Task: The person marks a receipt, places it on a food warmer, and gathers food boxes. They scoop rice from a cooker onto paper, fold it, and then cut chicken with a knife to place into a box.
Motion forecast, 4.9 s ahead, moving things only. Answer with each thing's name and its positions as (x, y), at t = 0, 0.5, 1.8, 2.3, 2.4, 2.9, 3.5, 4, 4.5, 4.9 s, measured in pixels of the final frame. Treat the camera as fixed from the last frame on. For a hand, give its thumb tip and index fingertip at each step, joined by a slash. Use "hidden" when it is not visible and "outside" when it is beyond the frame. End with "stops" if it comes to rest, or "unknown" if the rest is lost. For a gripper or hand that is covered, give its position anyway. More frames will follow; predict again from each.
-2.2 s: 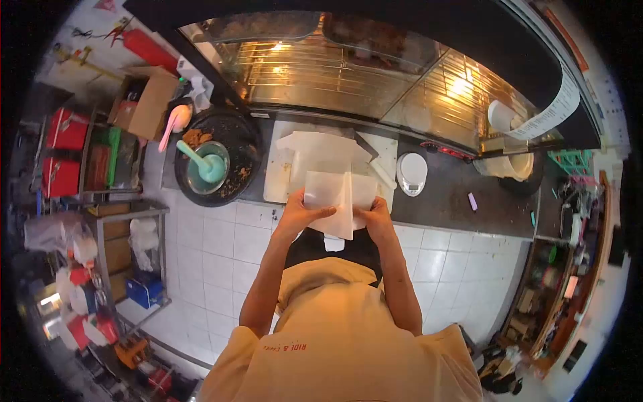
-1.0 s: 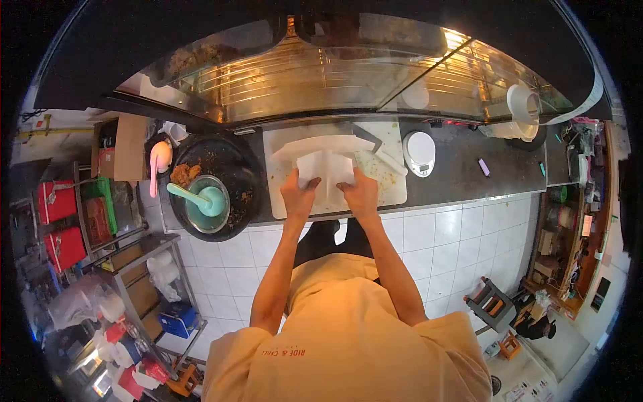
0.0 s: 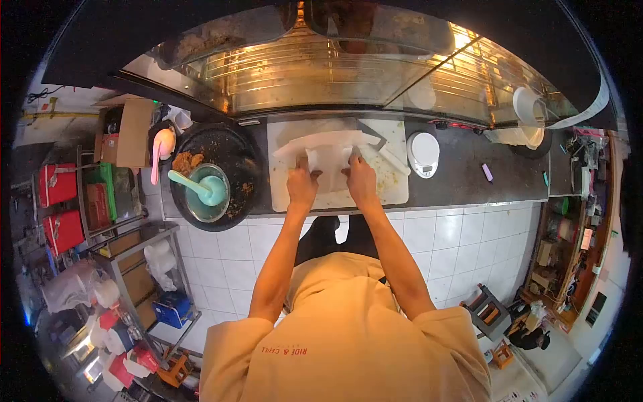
white wrapping paper sheet: (331, 167) (336, 176) (338, 174) (341, 171) (340, 171) (341, 170) (346, 172) (346, 172) (347, 171) (356, 176)
large white food box with open lid: (329, 150) (329, 150) (329, 150) (339, 154) (338, 154) (339, 154) (345, 156) (347, 157) (347, 154) (358, 174)
left hand: (318, 169)/(305, 155) (324, 180)/(314, 173) (331, 169)/(320, 157) (327, 171)/(315, 159) (328, 168)/(318, 158) (334, 165)/(331, 159) (341, 162)/(334, 156) (339, 163)/(329, 156) (334, 161)/(328, 159) (331, 173)/(335, 166)
right hand: (347, 169)/(353, 162) (352, 181)/(357, 173) (358, 184)/(357, 165) (347, 189)/(355, 172) (347, 189)/(354, 170) (344, 184)/(351, 179) (347, 187)/(355, 186) (351, 179)/(359, 174) (356, 181)/(362, 175) (372, 198)/(365, 208)

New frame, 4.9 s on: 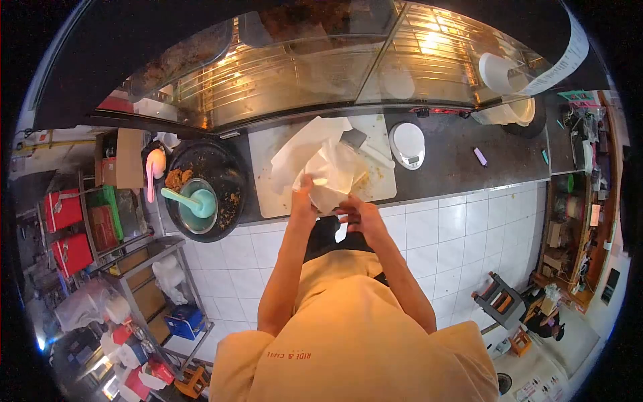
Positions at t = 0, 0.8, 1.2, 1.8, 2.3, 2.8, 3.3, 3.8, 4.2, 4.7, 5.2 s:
white wrapping paper sheet: (333, 176) (335, 176) (328, 178) (322, 192) (324, 219) (321, 227) (330, 227) (330, 223) (327, 219) (320, 226) (321, 229)
left hand: (307, 175)/(313, 168) (310, 190)/(314, 189) (302, 193)/(303, 187) (296, 198)/(298, 191) (295, 211)/(297, 206) (299, 204)/(299, 195) (311, 209)/(310, 195) (316, 207)/(315, 195) (313, 206)/(309, 191) (310, 208)/(310, 197) (310, 207)/(310, 197)
right hand: (350, 196)/(344, 207) (365, 198)/(367, 196) (359, 194)/(368, 173) (357, 197)/(357, 190) (364, 207)/(360, 205) (354, 208)/(362, 200) (336, 210)/(341, 201) (342, 209)/(343, 201) (351, 205)/(351, 197) (357, 225)/(346, 215) (351, 223)/(348, 218)

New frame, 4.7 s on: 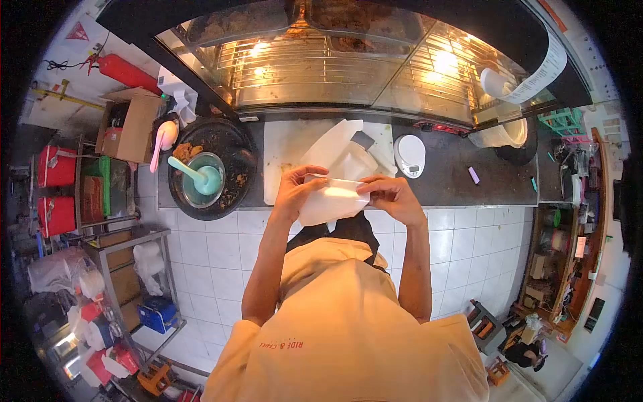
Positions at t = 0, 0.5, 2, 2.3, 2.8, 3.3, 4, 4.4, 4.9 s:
white wrapping paper sheet: (334, 200) (334, 204) (338, 175) (340, 175) (342, 173) (344, 172) (348, 184) (345, 191) (349, 170)
right hand: (369, 203)/(361, 190) (365, 198)/(362, 194) (364, 182)/(370, 178) (368, 183)/(373, 175) (370, 180)/(381, 169) (366, 186)/(371, 176) (358, 184)/(360, 178) (361, 191)/(362, 184) (390, 184)/(381, 186)

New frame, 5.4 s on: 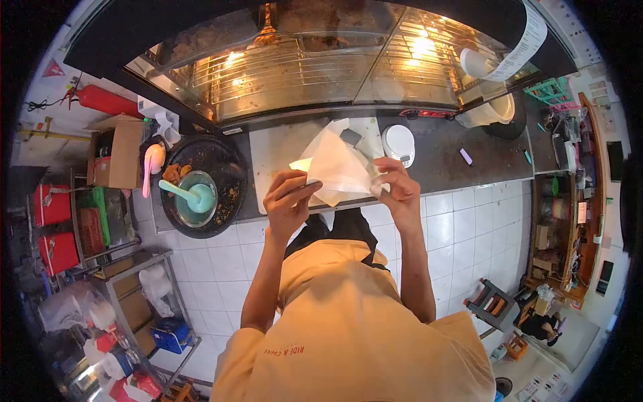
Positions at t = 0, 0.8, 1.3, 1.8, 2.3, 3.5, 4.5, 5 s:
white wrapping paper sheet: (340, 168) (337, 201) (324, 186) (362, 156) (339, 164) (321, 167) (322, 166) (321, 161)
large white food box with open lid: (335, 129) (335, 129) (335, 129) (335, 129) (335, 129) (297, 124) (306, 126) (307, 125)
left hand: (313, 189)/(317, 184) (309, 179)/(304, 166) (324, 189)/(317, 173) (350, 171)/(348, 168) (328, 184)/(325, 181) (319, 182)/(298, 170) (329, 194)/(325, 182) (328, 187)/(322, 174)
right hand: (371, 192)/(374, 184) (366, 187)/(366, 178) (350, 189)/(349, 181) (369, 167)/(369, 159) (349, 170)/(350, 167) (335, 163)/(336, 162) (331, 170)/(333, 165) (333, 173)/(333, 166)

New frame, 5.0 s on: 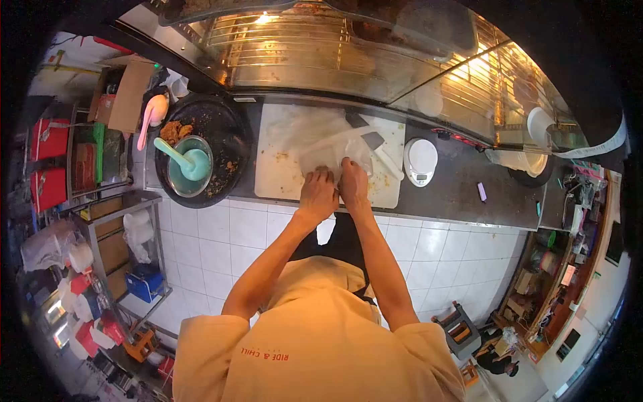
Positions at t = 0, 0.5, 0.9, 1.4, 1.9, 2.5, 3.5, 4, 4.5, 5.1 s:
white wrapping paper sheet: (335, 159) (333, 157) (332, 158) (331, 158) (337, 160) (335, 157) (336, 157) (336, 157) (332, 159) (450, 185)
large white food box with open lid: (334, 152) (329, 151) (329, 152) (329, 152) (332, 151) (331, 152) (334, 150) (335, 150) (332, 151) (453, 183)
left hand: (334, 190)/(331, 173) (333, 189)/(329, 171) (332, 188)/(329, 169) (332, 189)/(331, 166) (332, 187)/(332, 163) (330, 185)/(331, 160) (334, 182)/(333, 157) (333, 182)/(334, 161) (310, 176)/(296, 159) (406, 205)/(400, 181)
right hand: (344, 174)/(346, 166) (343, 171)/(346, 168) (339, 160)/(342, 156) (342, 163)/(339, 157) (353, 164)/(351, 159) (344, 178)/(353, 158) (352, 168)/(343, 149) (354, 170)/(344, 149) (366, 165)/(370, 155) (469, 207)/(472, 209)

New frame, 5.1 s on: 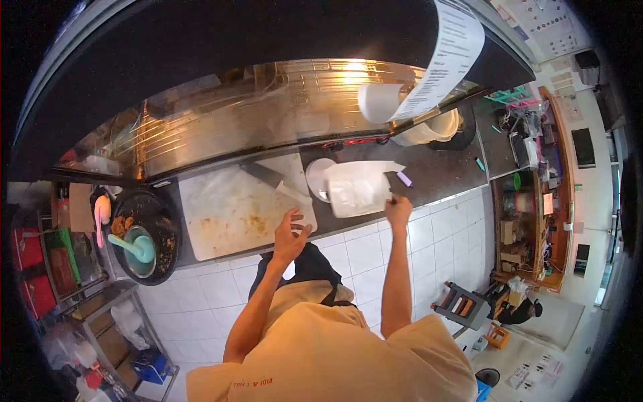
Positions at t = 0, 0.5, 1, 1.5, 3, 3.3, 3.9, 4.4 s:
white wrapping paper sheet: (357, 189) (378, 165) hidden hidden hidden hidden hidden hidden
large white food box with open lid: (358, 187) (376, 161) hidden hidden hidden hidden hidden hidden
small orange and white carton: hidden (354, 178) (141, 326) (109, 373) hidden hidden hidden hidden
left hand: (310, 227)/(298, 208) (232, 289)/(222, 284) (192, 378)/(189, 377) (165, 398)/(165, 396) unknown
right hand: (388, 200)/(392, 201) (363, 192)/(366, 188) (158, 335)/(153, 330) (110, 375)/(108, 372) unknown

